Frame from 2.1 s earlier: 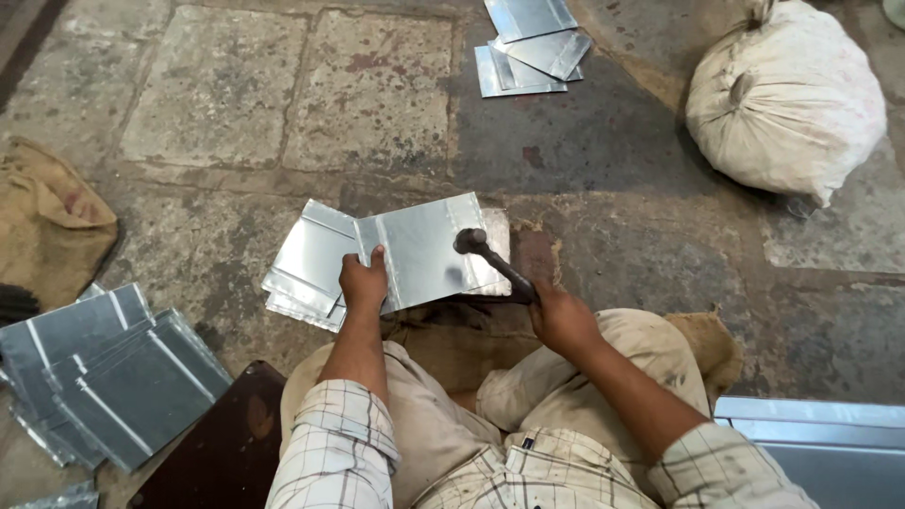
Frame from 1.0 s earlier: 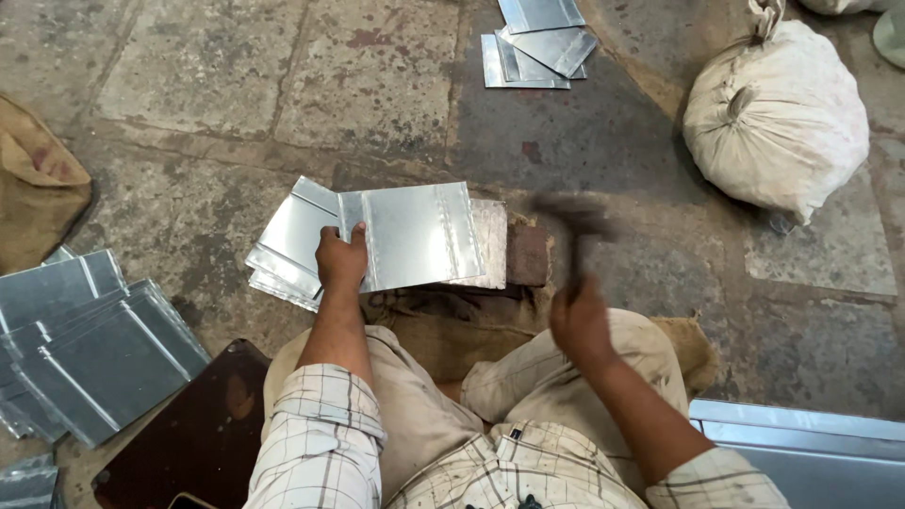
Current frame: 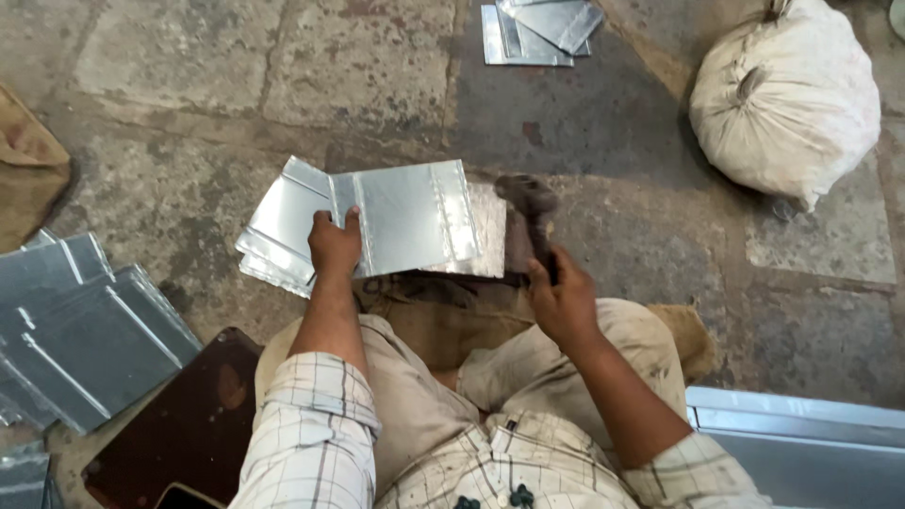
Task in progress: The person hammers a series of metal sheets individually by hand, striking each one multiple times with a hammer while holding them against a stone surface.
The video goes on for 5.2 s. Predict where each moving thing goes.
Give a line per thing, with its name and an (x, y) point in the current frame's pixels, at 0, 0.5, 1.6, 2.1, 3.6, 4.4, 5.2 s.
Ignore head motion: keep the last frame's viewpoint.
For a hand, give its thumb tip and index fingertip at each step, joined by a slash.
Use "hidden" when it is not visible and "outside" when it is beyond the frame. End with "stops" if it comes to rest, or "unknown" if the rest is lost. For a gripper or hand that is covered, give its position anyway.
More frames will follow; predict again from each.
dark metal hammer: (537, 226) (517, 245) (537, 231) (512, 239) (515, 209) (517, 211) (517, 195)
shiny rectangular metal sheet: (406, 218) (403, 217) (409, 222) (410, 224) (421, 231) stops
left hand: (357, 199)/(331, 208) (357, 200)/(330, 208) (368, 205)/(334, 198) (370, 206)/(333, 199) (383, 208)/(345, 194) stops
right hand: (534, 272)/(540, 258) (521, 282)/(522, 281) (531, 260)/(532, 252) (520, 253)/(523, 243) (528, 231)/(529, 217) (526, 226)/(529, 223) (521, 211)/(522, 201)

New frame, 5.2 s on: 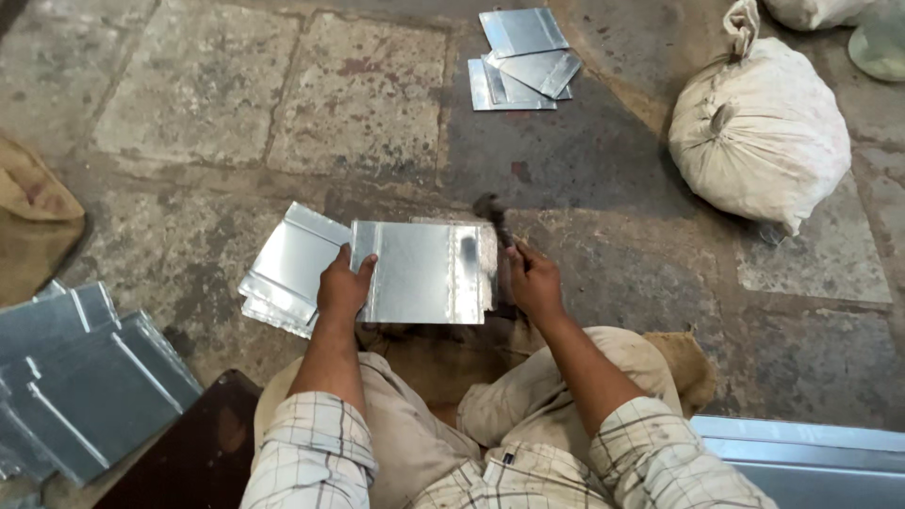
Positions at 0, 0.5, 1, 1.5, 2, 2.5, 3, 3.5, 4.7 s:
dark metal hammer: (503, 233) (509, 236) (538, 304) (543, 289) (559, 258) (496, 278) (485, 270) (501, 249) (501, 245)
shiny rectangular metal sheet: (417, 271) (415, 273) (420, 232) (426, 265) (395, 257) (398, 257) (400, 262) (403, 261) (413, 266)
left hand: (379, 250)/(346, 237) (378, 252)/(357, 254) (370, 246)/(367, 249) (375, 259)/(350, 259) (371, 253)/(333, 270) (371, 254)/(335, 267) (374, 255)/(337, 267) (377, 257)/(341, 267) (382, 258)/(344, 264)
right hand: (508, 248)/(509, 238) (508, 234)/(510, 239) (532, 274)/(520, 298) (524, 277)/(529, 281) (543, 284)/(554, 253) (502, 298)/(507, 284) (496, 293)/(499, 275) (506, 281)/(510, 263) (509, 268)/(514, 241)

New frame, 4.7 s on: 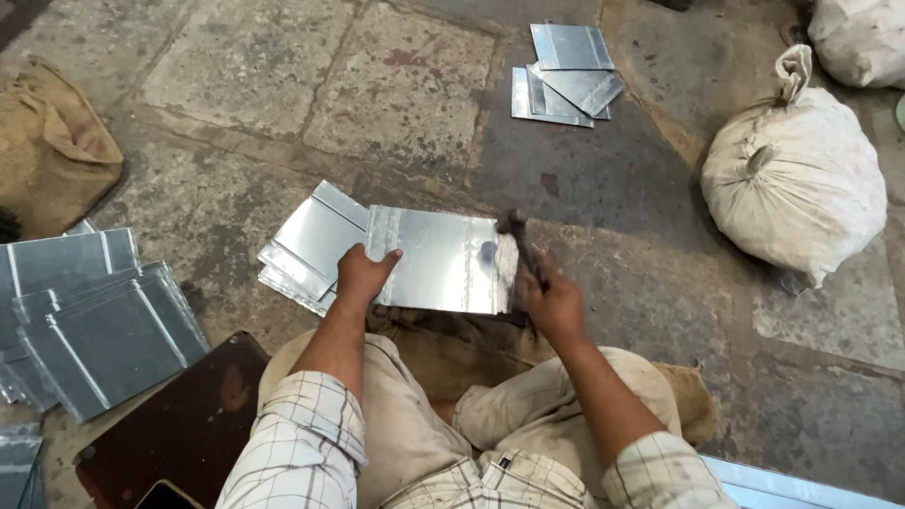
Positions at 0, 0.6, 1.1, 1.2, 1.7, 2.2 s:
dark metal hammer: (526, 252) (541, 225) (526, 249) (541, 271) (549, 317) (547, 306)
shiny rectangular metal sheet: (433, 260) (433, 262) (433, 261) (432, 258) (482, 148) (657, 93)
left hand: (407, 247)/(368, 247) (408, 246)/(365, 244) (388, 236)/(374, 250) (380, 236)/(376, 255) (411, 151)/(414, 158) (638, 428)/(635, 392)
right hand: (531, 276)/(539, 250) (534, 263)/(538, 249) (525, 262)/(530, 246) (528, 269)/(533, 263) (530, 315)/(537, 300) (526, 320)/(538, 304)

